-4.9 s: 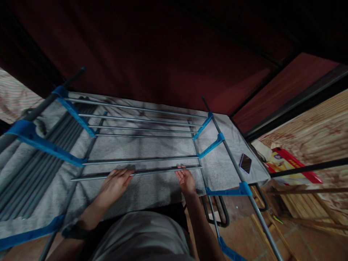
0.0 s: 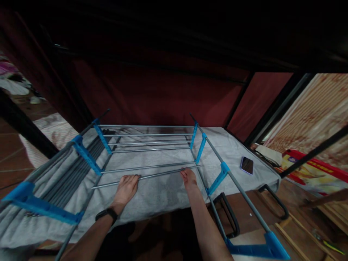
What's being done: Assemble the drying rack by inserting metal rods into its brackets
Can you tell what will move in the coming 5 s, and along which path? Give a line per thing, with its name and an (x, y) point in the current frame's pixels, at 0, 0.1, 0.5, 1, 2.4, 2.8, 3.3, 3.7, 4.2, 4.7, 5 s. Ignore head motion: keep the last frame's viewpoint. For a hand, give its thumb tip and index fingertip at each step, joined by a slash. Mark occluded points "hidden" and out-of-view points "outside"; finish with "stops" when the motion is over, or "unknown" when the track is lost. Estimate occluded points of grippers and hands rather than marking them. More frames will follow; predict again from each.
left hand: (136, 182)/(140, 180) (135, 181)/(139, 179) (127, 178)/(130, 171) (125, 173)/(122, 169) (131, 172)/(130, 171) (138, 171)/(137, 170) unknown
right hand: (186, 167)/(186, 170) (185, 166)/(186, 169) (191, 167)/(192, 166) (191, 165)/(191, 164) (196, 165)/(195, 163) (191, 163)/(192, 163) (195, 162)/(196, 162) (203, 163)/(203, 164) (199, 166)/(198, 164) (201, 166)/(200, 165) (197, 166)/(196, 164)

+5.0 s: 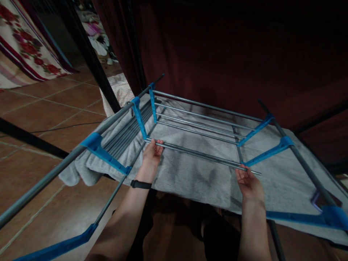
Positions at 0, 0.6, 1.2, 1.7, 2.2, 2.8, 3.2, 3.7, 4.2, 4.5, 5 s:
gray metal rod: (197, 156) (198, 156) (194, 154) (189, 149) (211, 123) (185, 154) (189, 156) (198, 158) (207, 162) (204, 163) (206, 164)
left hand: (154, 140)/(155, 141) (150, 140)/(154, 140) (175, 146)/(173, 146) (213, 158)/(214, 152) (202, 141)/(204, 127) (186, 156)/(195, 153) (184, 157)/(190, 154) (173, 153)/(176, 153) (167, 154)/(171, 153) (174, 156)/(177, 157) (180, 158)/(182, 158)
right hand: (246, 171)/(248, 168) (246, 169)/(247, 168) (239, 166)/(241, 165) (231, 162)/(231, 164) (231, 162)/(229, 162) (228, 162)/(229, 158) (233, 161)/(234, 162) (244, 169)/(244, 168) (252, 173)/(250, 175) (250, 176)/(249, 174) (249, 176)/(250, 175)

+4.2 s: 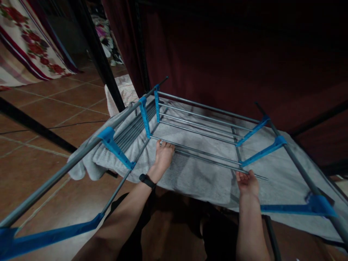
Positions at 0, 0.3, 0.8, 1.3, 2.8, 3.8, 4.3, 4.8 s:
gray metal rod: (207, 159) (204, 161) (206, 162) (207, 162) (203, 159) (200, 154) (194, 152) (193, 152)
left hand: (169, 151)/(173, 151) (176, 153)/(179, 155) (181, 156)/(183, 156) (183, 156)/(184, 157) (167, 149)/(169, 148) (158, 144)/(158, 140) (161, 144)/(162, 141) unknown
right hand: (249, 171)/(248, 173) (247, 174)/(247, 172) (246, 174)/(248, 173) (247, 175)/(249, 174) (246, 171)/(247, 170) (236, 164)/(237, 162) (238, 164)/(239, 163) (240, 163)/(241, 164)

